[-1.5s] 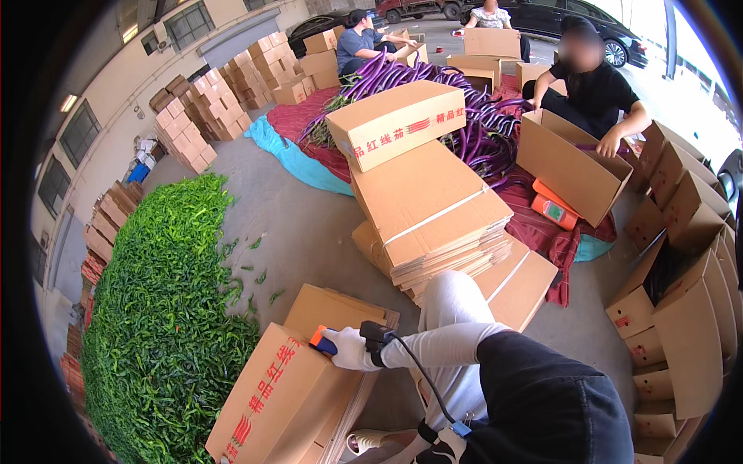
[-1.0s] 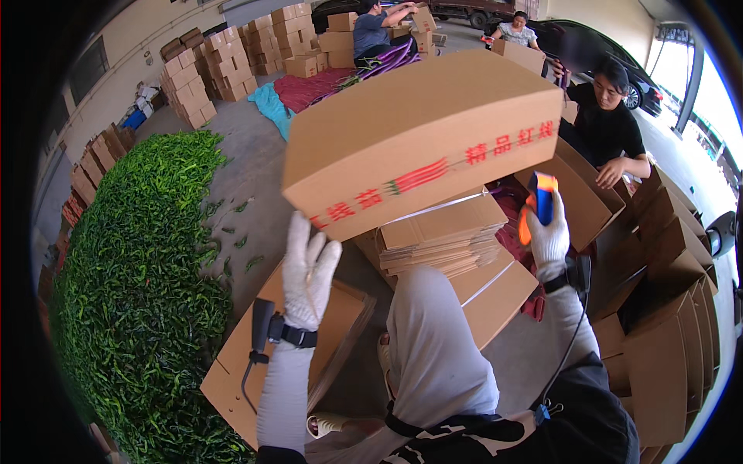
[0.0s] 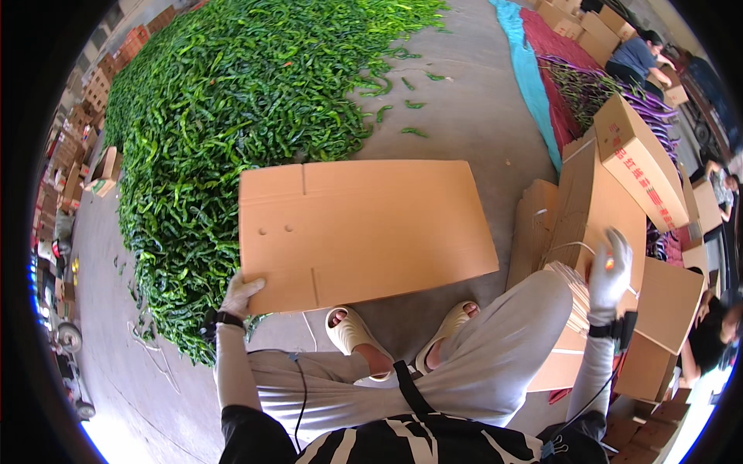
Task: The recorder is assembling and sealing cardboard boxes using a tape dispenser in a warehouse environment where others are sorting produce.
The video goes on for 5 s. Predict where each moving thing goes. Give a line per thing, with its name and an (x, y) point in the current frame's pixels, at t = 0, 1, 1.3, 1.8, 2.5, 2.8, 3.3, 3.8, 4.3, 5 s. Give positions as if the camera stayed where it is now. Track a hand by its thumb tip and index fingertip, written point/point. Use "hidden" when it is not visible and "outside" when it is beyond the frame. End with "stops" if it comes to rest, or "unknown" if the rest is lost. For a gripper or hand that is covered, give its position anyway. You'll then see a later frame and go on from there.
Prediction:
blue and orange tape dispenser: (608, 262) (606, 273) (606, 273) (606, 273) (606, 273) (606, 273) (606, 273) (606, 273) (606, 273) (594, 271)
cardboard box with red-printed tape: (366, 234) (344, 239) (344, 234) (355, 260) (326, 242) (350, 226) (377, 222) (373, 216) (374, 218) (387, 223)
left hand: (263, 282)/(262, 263) (205, 213)/(194, 214) (204, 210)/(195, 208) (257, 231)/(254, 224) (200, 208)/(183, 206) (197, 226)/(190, 197) (263, 255)/(262, 250) (291, 208)/(272, 209) (308, 156)/(300, 129) (315, 242)/(317, 203)
right hand: (601, 247)/(609, 232) (460, 279)/(444, 254) (483, 253)/(485, 247) (392, 371)/(391, 322) (453, 293)/(436, 262) (462, 235)/(471, 237) (445, 221)/(463, 198) (462, 174)/(476, 179) (406, 266)/(408, 229) (597, 275)/(601, 284)

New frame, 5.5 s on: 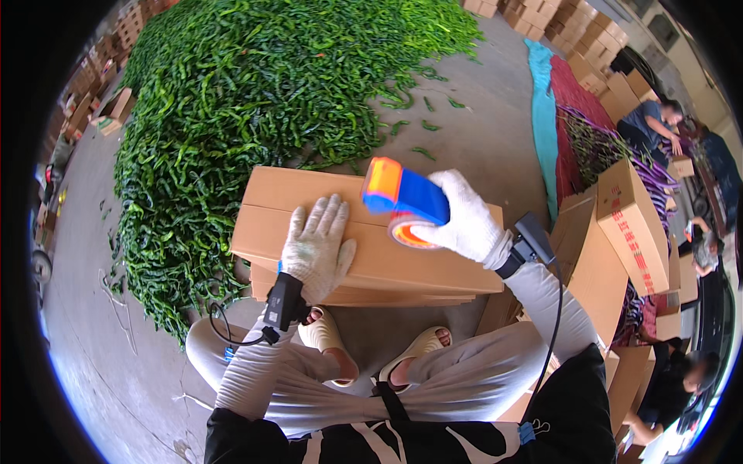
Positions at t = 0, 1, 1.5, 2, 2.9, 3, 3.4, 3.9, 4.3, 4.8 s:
blue and orange tape dispenser: (404, 201) (384, 202) (364, 202) (357, 206) (277, 196) (269, 194) (410, 240) (493, 316) (424, 288) (407, 282)
cardboard box with red-printed tape: (366, 235) (308, 249) (308, 249) (314, 238) (301, 234) (323, 235) (347, 242) (368, 249) (362, 248) (338, 246)
left hand: (349, 241)/(341, 202) (346, 180)/(355, 171) (210, 185)/(219, 181) (258, 185)/(258, 174) (253, 197)/(254, 158) (256, 196)/(259, 159) (252, 182)/(255, 151) (240, 187)/(244, 156) (234, 184)/(235, 155) (230, 181)/(228, 155)
right hand: (412, 229)/(430, 183) (397, 230)/(413, 180) (377, 223)/(391, 189) (375, 229)/(382, 190) (325, 200)/(334, 157) (269, 204)/(277, 173) (429, 272)/(401, 230) (496, 335)/(490, 311) (435, 301)/(431, 297) (417, 265)/(420, 262)

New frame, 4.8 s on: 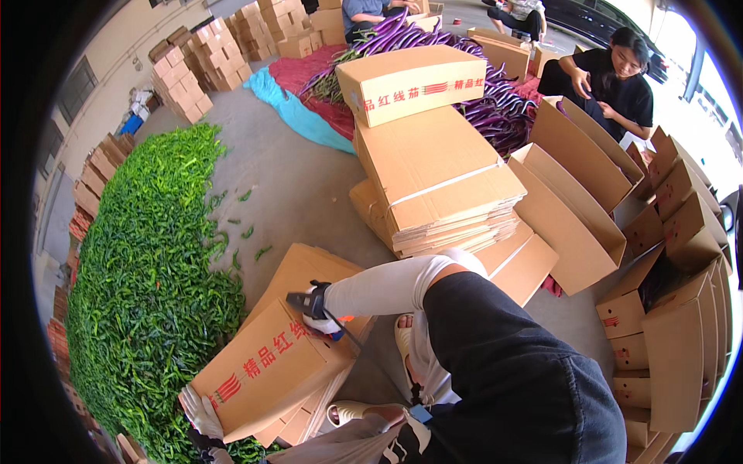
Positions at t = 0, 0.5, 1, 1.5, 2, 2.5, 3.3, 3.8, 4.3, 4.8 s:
blue and orange tape dispenser: (334, 328) (369, 327) (335, 245) (541, 204) (429, 187) (410, 197) stops
cardboard box with red-printed tape: (265, 365) (262, 360) (255, 321) (499, 104) stops
cardboard box with red-printed tape: (302, 273) (302, 273) (302, 273) (302, 273) (313, 336) (249, 336) (253, 361) (246, 343) (268, 334) (262, 331)
left hand: (203, 398)/(186, 386) (207, 397)/(190, 384) (175, 405)/(173, 396) (366, 261)/(342, 232) (265, 426)/(271, 430) (218, 433)/(215, 423) (181, 398)/(182, 406) (197, 415)/(181, 397) (238, 396)/(235, 394) (228, 365)/(220, 364)
right hand: (330, 310)/(329, 306) (360, 334)/(359, 328) (346, 274)/(344, 231) (544, 220)/(564, 178) (452, 196)/(433, 170) (325, 259)/(293, 219) (302, 333)/(299, 323) (300, 278)/(311, 266) (303, 289)/(316, 264) (295, 279)/(297, 270)

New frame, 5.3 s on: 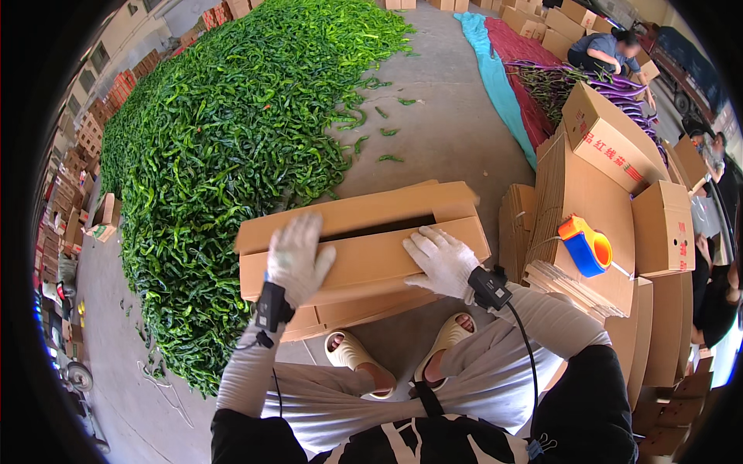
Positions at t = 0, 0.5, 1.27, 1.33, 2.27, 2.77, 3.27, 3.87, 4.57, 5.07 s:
blue and orange tape dispenser: (585, 246) (578, 239) (534, 210) (506, 189) (346, 216) (403, 201) (386, 177) (372, 213) (342, 221) (314, 233)
cardboard box with red-printed tape: (362, 246) (367, 245) (344, 256) (340, 254) (316, 260) (316, 260) (351, 251) (339, 254) stops
left hand: (330, 253)/(314, 217) (335, 265)/(333, 234) (353, 262)/(336, 230) (352, 262)/(335, 230) (327, 207)/(344, 198) (169, 295)/(182, 265) (354, 247)/(328, 214) (332, 214)/(363, 194) (325, 207)/(336, 199) (200, 256)/(211, 245)
right hand: (410, 277)/(409, 242) (564, 252)/(592, 231) (538, 224)/(551, 193) (511, 214)/(522, 178) (382, 237)/(370, 194) (444, 212)/(429, 175) (423, 203)/(416, 151) (413, 233)/(394, 187) (395, 231)/(373, 185) (368, 238)/(352, 201)

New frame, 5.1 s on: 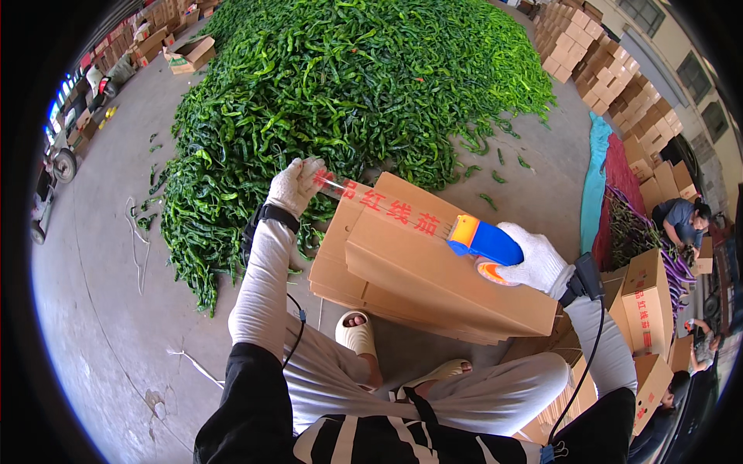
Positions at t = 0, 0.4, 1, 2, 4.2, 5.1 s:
blue and orange tape dispenser: (484, 245) (474, 243) (489, 247) (441, 223) (612, 364) (592, 400)
cardboard box with red-printed tape: (441, 258) (441, 255) (472, 267) (456, 257) (507, 270) (640, 331)
plain cardboard box: hidden hidden hidden (370, 284) (370, 284) (424, 272)
left hand: (296, 160)/(312, 158) (348, 215)/(358, 217) (402, 203)/(396, 174) (374, 201)/(388, 173) (368, 153)/(362, 138) (303, 242)/(285, 230)
right hand: (496, 270)/(499, 233) (484, 267)/(489, 234) (484, 265)/(487, 238) (394, 210)/(403, 198) (561, 354)/(594, 348) (598, 397)/(603, 399)

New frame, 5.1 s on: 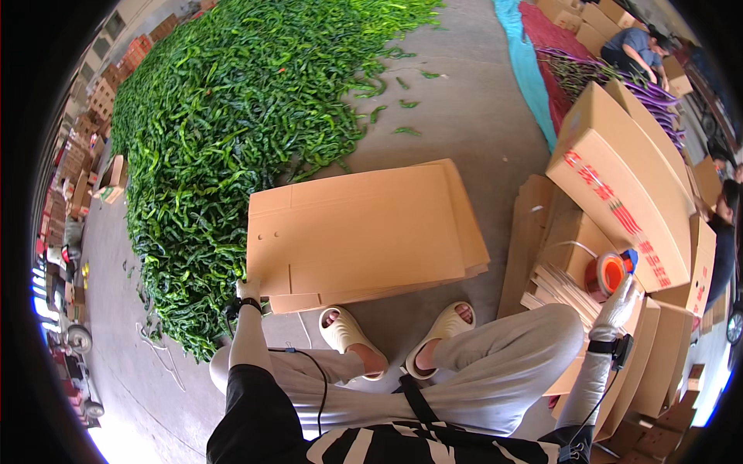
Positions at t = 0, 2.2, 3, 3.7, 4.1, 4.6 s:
plain cardboard box: (354, 232) (252, 259) (275, 235) (303, 222) (340, 209) (323, 207)
left hand: (233, 282)/(217, 282) (182, 252)/(193, 231) (194, 190)/(165, 201) (193, 202)/(190, 191) (272, 236)/(243, 211) (238, 198)/(231, 208)
right hand: (615, 270)/(623, 268) (425, 350)/(371, 303) (410, 293)/(393, 258) (439, 234)/(456, 225) (435, 195)/(454, 184) (420, 164)/(442, 173)

